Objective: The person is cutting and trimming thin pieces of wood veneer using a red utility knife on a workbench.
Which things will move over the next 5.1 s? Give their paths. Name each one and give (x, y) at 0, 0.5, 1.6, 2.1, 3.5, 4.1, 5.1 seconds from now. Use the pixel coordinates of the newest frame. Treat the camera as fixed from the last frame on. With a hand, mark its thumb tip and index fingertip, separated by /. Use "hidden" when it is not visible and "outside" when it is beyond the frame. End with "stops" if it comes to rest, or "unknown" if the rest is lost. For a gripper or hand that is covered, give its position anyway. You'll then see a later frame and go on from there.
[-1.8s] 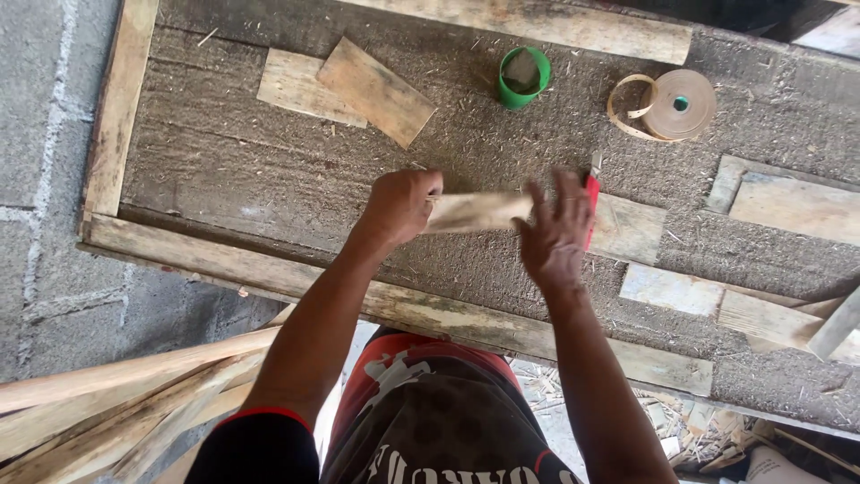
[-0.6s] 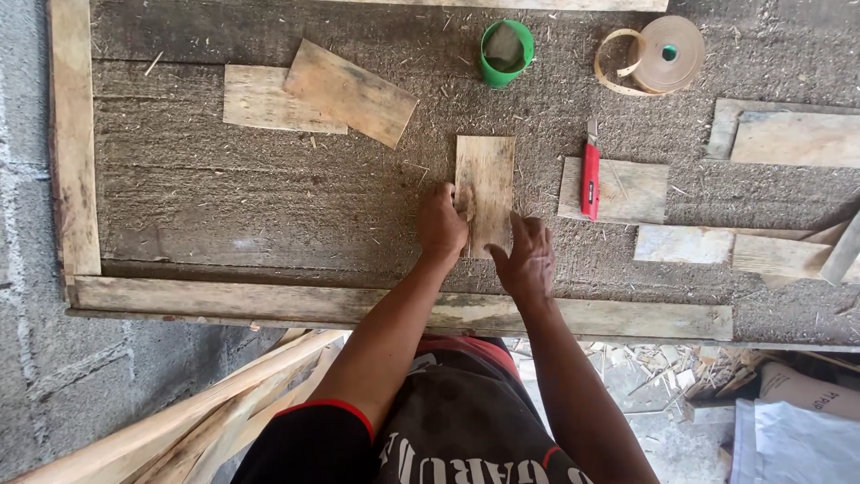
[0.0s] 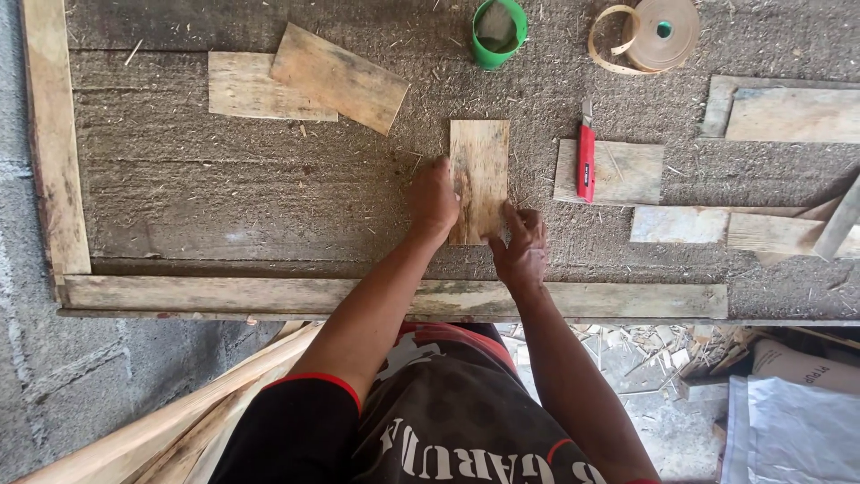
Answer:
red utility knife: (586, 155) (586, 155) (512, 150) (509, 148) (507, 181) (577, 199) (575, 230)
short veneer rectangle with dark reddish stain: (478, 181) (479, 182) (479, 181) (479, 181) (479, 181) (482, 182) (612, 161)
left hand: (444, 180)/(447, 170) (459, 170)/(501, 145) (474, 188)/(499, 138) (472, 177)/(498, 129) (463, 169)/(499, 126) (481, 202)/(472, 160) (460, 218)/(436, 190)
right hand: (484, 238)/(506, 202) (493, 234)/(512, 202) (520, 187)/(526, 144) (515, 188)/(523, 144) (524, 219)/(518, 178) (540, 230)/(555, 200) (609, 213)/(623, 206)

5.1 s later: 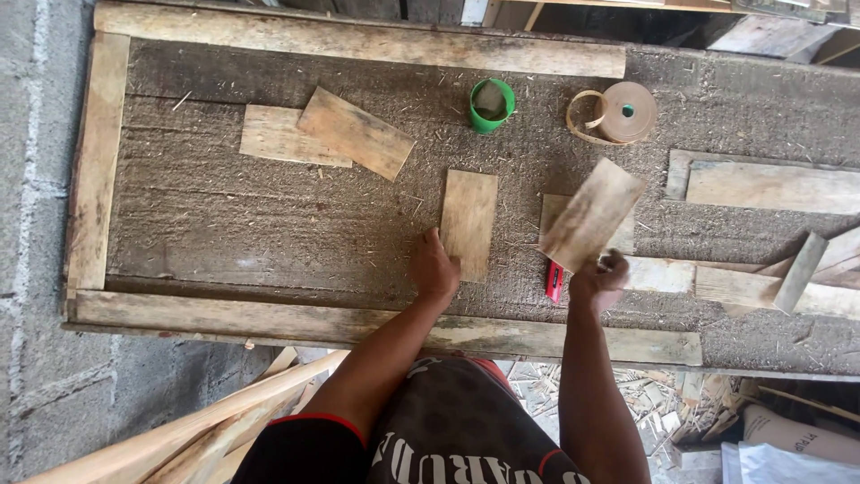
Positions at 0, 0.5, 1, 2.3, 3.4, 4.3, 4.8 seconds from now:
red utility knife: (554, 278) (554, 278) (554, 278) (554, 278) (575, 244) (565, 270) (565, 270)
short veneer rectangle with dark reddish stain: (593, 215) (527, 212) stops
short tan veneer rectangle: (469, 225) (430, 229) (338, 169) (320, 151) stops
long pale veneer strip: (779, 186) (779, 186) (779, 186) (779, 186) (779, 186) (783, 188) (781, 210)
left hand: (455, 256)/(435, 229) (416, 255)/(414, 257) (348, 196)/(346, 199) (494, 296)/(487, 284) (498, 319)/(499, 298) (504, 326)/(502, 293) (509, 315)/(500, 284)
right hand: (590, 258)/(602, 252) (512, 189)/(511, 184) (506, 191)/(510, 189) (640, 302)/(649, 301) (560, 259)/(569, 246) (729, 203)/(716, 174) (721, 240)/(717, 182)

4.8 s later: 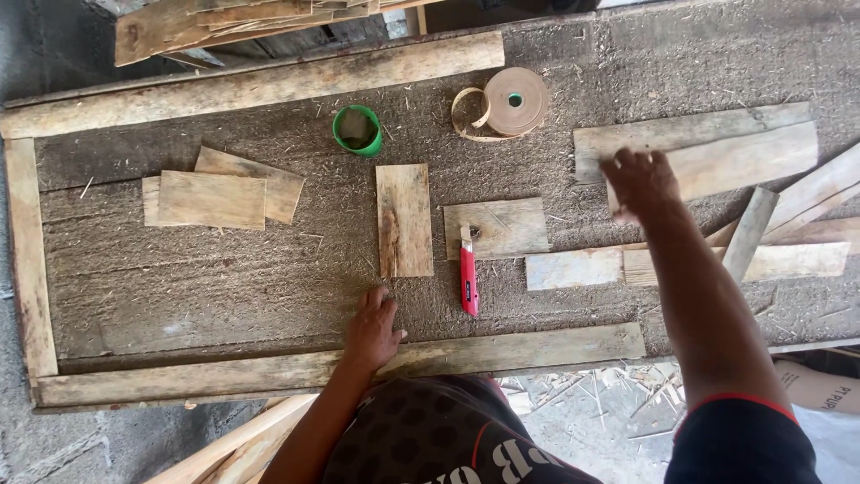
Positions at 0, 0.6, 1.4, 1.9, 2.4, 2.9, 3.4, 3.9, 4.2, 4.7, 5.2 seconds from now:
short veneer rectangle with dark reddish stain: (404, 221) (404, 221) (404, 221) (404, 221) (391, 232) (395, 226) (425, 228) (357, 254) (348, 249) stops
long pale veneer strip: (715, 167) (701, 196) stops
long gray-stained veneer strip: (692, 132) (687, 142) (532, 184) (430, 212) (261, 272) (254, 275) (278, 267) (280, 260) (269, 257) (248, 261) (248, 261)
left hand: (402, 336)/(390, 306) (405, 340)/(390, 312) (411, 337)/(396, 309) (285, 284)/(296, 279) (194, 311)/(197, 311) (194, 309)/(192, 304) (221, 289)/(218, 286) (226, 282)/(228, 279) (223, 283)/(223, 283) (236, 278)/(229, 283) (336, 288)/(318, 238)
right hand: (616, 222)/(601, 160) (611, 177)/(581, 130) unknown

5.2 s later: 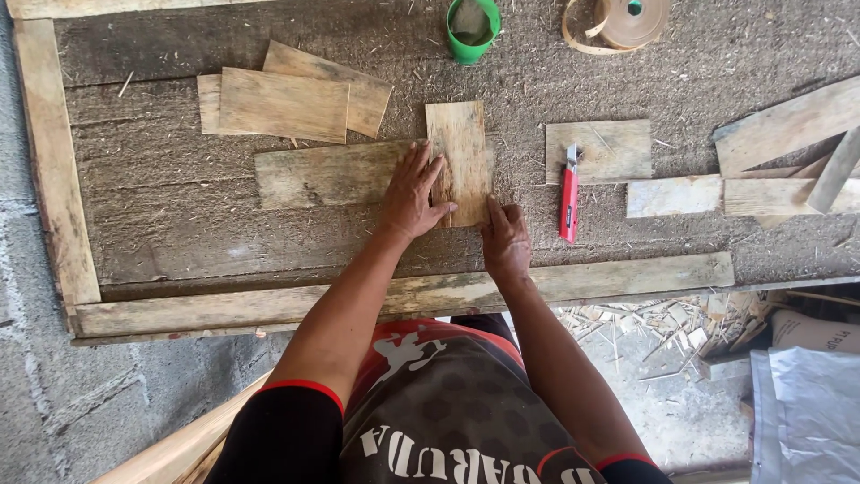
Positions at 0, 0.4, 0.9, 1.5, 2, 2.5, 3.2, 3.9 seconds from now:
left hand: (455, 207)/(440, 150) (455, 210)/(443, 153) (456, 209)/(444, 153) (465, 203)/(443, 150) (465, 204)/(441, 149) (464, 205)/(441, 150) (472, 198)/(442, 152) (450, 166)/(466, 138)
right hand: (481, 224)/(489, 199) (484, 223)/(489, 199) (483, 220)/(488, 198) (486, 221)/(490, 196) (483, 226)/(511, 181) (487, 223)/(492, 186) (486, 225)/(493, 189) (564, 202)/(582, 196)

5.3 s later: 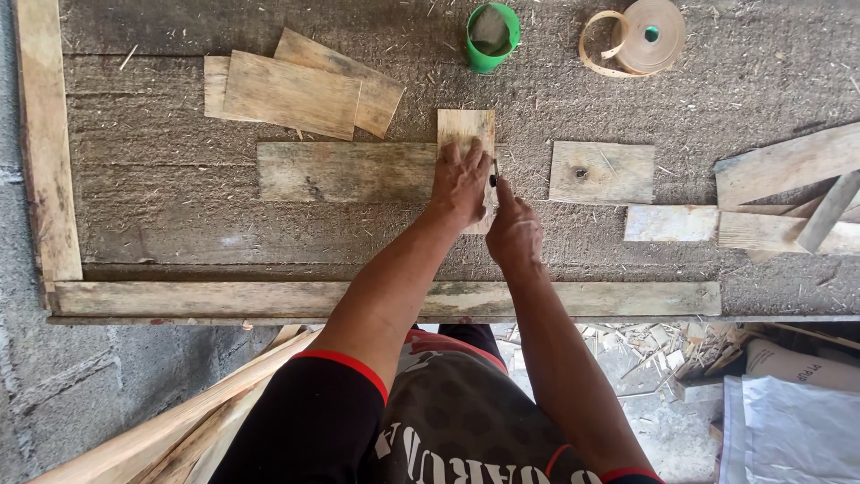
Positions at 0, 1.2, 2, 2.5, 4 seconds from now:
red utility knife: (494, 181) (505, 215) (493, 165) (491, 200) (495, 162)
left hand: (471, 214)/(480, 151) (466, 195)/(481, 147) (475, 209)/(481, 143) (468, 176)/(476, 147) (480, 212)/(483, 139)
right hand: (508, 213)/(501, 178) (511, 234)/(507, 211) (504, 186)/(500, 165) (505, 222)/(496, 198) (507, 185)/(503, 160)

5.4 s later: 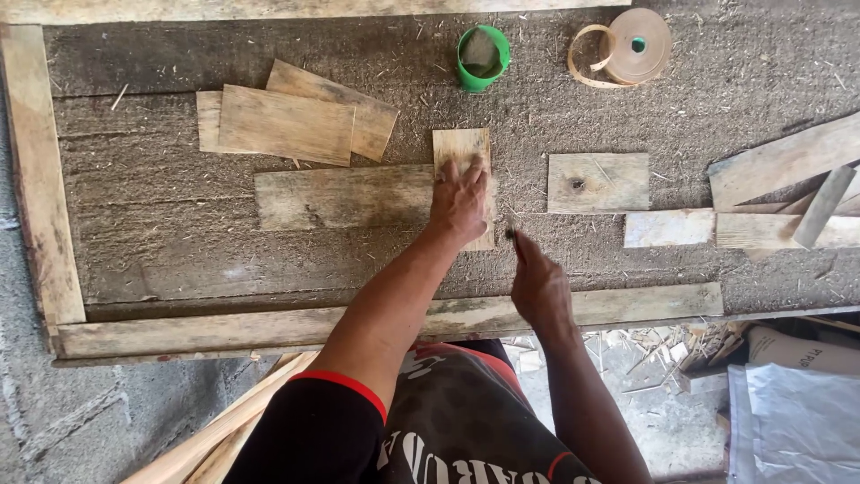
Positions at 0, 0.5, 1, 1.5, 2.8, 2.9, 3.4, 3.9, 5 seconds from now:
red utility knife: (512, 237) (492, 176) (496, 219) (498, 258) (499, 202) (497, 223) (501, 231) (510, 206) (566, 245)
left hand: (471, 221)/(481, 166) (483, 231)/(476, 162) (474, 214)/(477, 161) (473, 220)/(481, 170) (467, 213)/(487, 169) (466, 209)/(482, 172) (480, 202)/(486, 171) (477, 211)/(483, 174) (480, 224)/(477, 168)
right hand: (522, 256)/(514, 238) (505, 195)/(500, 174) (510, 238)/(502, 218) (516, 281)/(505, 255) (515, 225)/(506, 199) (514, 244)/(506, 219) (517, 257)/(508, 231) (522, 227)/(515, 207) (569, 269)/(563, 238)

